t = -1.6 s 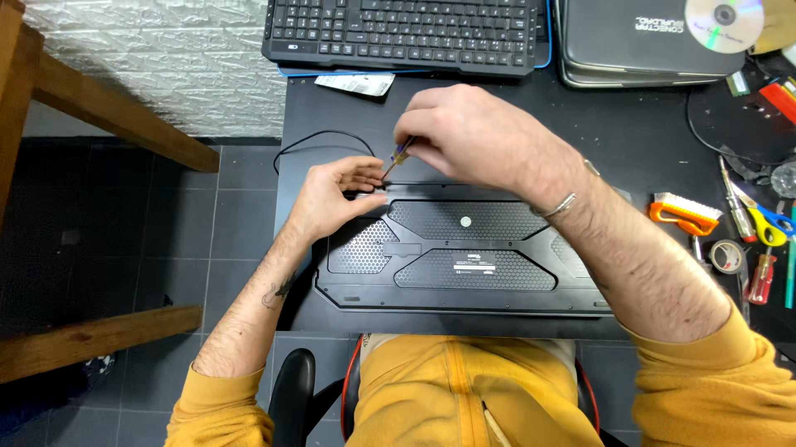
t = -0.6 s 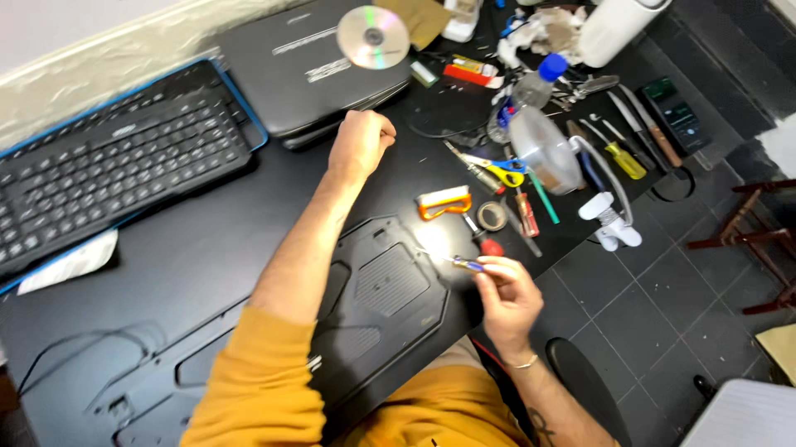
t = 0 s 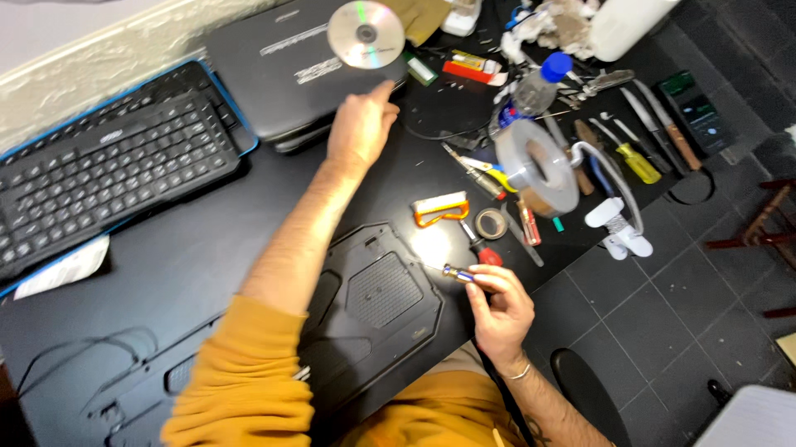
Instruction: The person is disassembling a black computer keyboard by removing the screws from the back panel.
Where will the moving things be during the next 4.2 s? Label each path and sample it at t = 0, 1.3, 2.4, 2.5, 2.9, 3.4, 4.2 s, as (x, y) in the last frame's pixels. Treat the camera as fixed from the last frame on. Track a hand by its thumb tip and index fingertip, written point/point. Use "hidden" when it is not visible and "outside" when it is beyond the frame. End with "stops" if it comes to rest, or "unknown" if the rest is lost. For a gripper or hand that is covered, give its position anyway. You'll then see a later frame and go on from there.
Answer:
small blue-handled screwdriver: (458, 273) (177, 334) hidden hidden hidden hidden hidden
left hand: (391, 118)/(393, 95) (178, 358)/(204, 328) (199, 362)/(206, 327) (201, 363)/(207, 328) (205, 362)/(207, 328) (202, 361)/(205, 324) (209, 347)/(205, 334)
right hand: (471, 282)/(474, 280) (160, 347)/(184, 327) (151, 343)/(179, 323) (152, 346)/(178, 322) (147, 346)/(175, 319) (151, 344)/(178, 326) (178, 324)/(202, 324)

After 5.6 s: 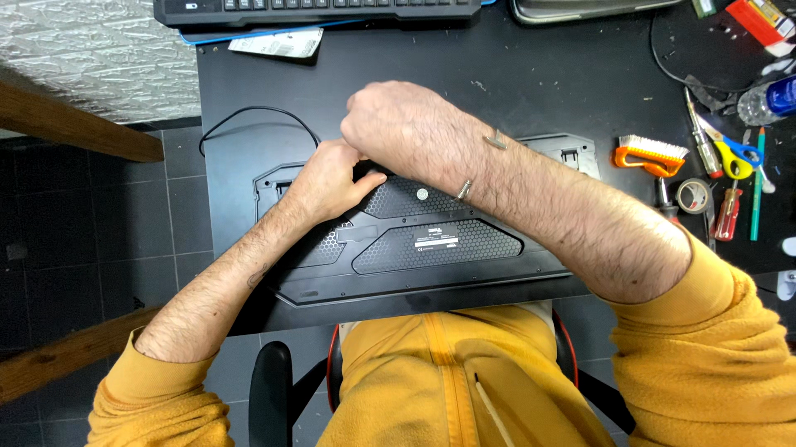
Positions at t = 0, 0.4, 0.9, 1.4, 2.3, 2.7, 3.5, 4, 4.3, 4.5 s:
small blue-handled screwdriver: hidden hidden (381, 121) (376, 130) (373, 133) (371, 132) (438, 127) (599, 225) (616, 231) (613, 224)
left hand: (382, 176)/(375, 167) (389, 155)/(371, 163) (405, 145)/(397, 137) (412, 151)/(398, 137) (413, 155)/(401, 130) (406, 146)/(396, 131) (371, 133)/(388, 117) (396, 134)/(399, 140) (406, 140)/(413, 139) (447, 121)/(457, 115)
right hand: (385, 146)/(385, 149) (375, 133)/(368, 116) (390, 130)/(400, 121) (386, 142)/(394, 128) (380, 147)/(398, 135) (393, 133)/(401, 130) (459, 133)/(453, 129) (606, 234)/(614, 231) (622, 242)/(634, 239) (625, 235)/(636, 235)

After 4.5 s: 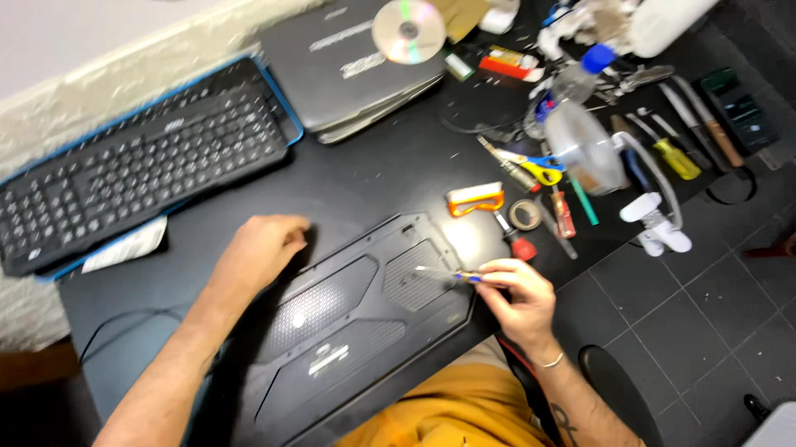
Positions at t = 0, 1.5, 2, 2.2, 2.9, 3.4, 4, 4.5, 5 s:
small blue-handled screwdriver: (463, 276) (343, 258) (303, 256) (298, 258) hidden hidden hidden hidden hidden
left hand: (304, 242)/(311, 233) (266, 294)/(273, 256) (291, 307)/(312, 258) (291, 302)/(312, 260) (311, 289)/(312, 261) (313, 287)/(311, 267) (314, 287)/(309, 269) stops
right hand: (477, 280)/(483, 277) (355, 260)/(353, 243) (304, 260)/(311, 248) (303, 264)/(310, 252) (292, 261)/(313, 257) (295, 254)/(314, 254) (281, 250)/(297, 255) (282, 261)/(297, 265) (288, 258)/(299, 262)

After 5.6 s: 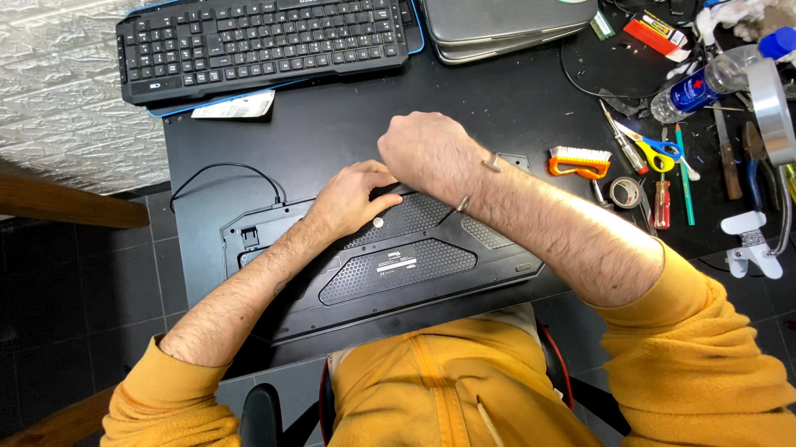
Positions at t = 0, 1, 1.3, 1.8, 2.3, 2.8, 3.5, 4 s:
small blue-handled screwdriver: hidden hidden hidden hidden (392, 155) (391, 158) (420, 156) (417, 159)
left hand: (402, 199)/(396, 185) (391, 181)/(393, 170) (406, 173)/(404, 154) (420, 172)/(409, 156) (426, 175)/(411, 158) (422, 174)/(408, 157) (401, 191)/(410, 169) (402, 191)/(410, 172)
right hand: (398, 155)/(410, 167) (356, 158)/(378, 148) (367, 155)/(391, 137) (396, 163)/(407, 151) (409, 160)/(410, 156) (403, 162)/(402, 146) (432, 154)/(425, 144) (429, 158)/(419, 149)

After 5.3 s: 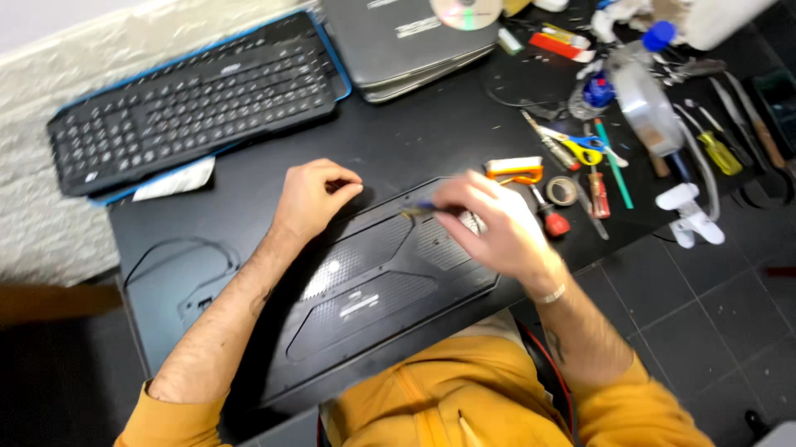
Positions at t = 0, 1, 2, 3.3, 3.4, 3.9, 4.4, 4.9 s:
small blue-handled screwdriver: (417, 209) (506, 245) (438, 191) (398, 189) (396, 189) (396, 191) hidden hidden
left hand: (361, 187)/(364, 180) (477, 92)/(481, 85) (390, 229)/(401, 185) (386, 221)/(401, 193) (387, 222)/(400, 194) (395, 217)/(399, 196) (397, 219)/(396, 199) (390, 223)/(397, 200)
right hand: (435, 219)/(431, 207) (523, 258)/(531, 253) (442, 197)/(449, 175) (418, 182)/(425, 189) (423, 175)/(420, 186) (425, 175)/(423, 195) (418, 179)/(418, 200) (417, 175)/(412, 190)

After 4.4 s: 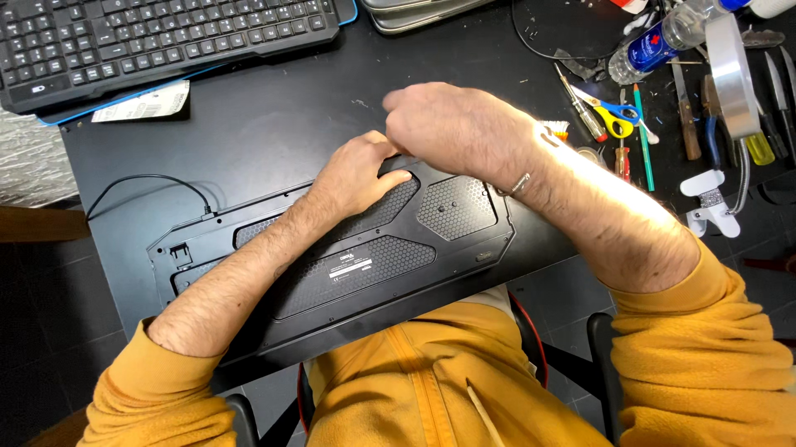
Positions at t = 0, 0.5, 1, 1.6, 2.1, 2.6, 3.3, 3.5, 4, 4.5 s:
left hand: (408, 176)/(408, 153) (399, 180)/(409, 154) (400, 181)/(399, 159) (403, 181)/(405, 151) (400, 180)/(409, 153) (415, 159)/(392, 162) (423, 141)/(430, 139) (434, 149)/(424, 131) (432, 148)/(412, 133) (432, 145)/(423, 134)
right hand: (440, 133)/(438, 157) (440, 128)/(432, 144) (430, 132)/(424, 149) (420, 137)/(431, 147) (430, 133)/(431, 150) (380, 124)/(398, 115) (455, 121)/(432, 123) (428, 126)/(433, 117) (435, 129)/(422, 122) (445, 127)/(428, 127)

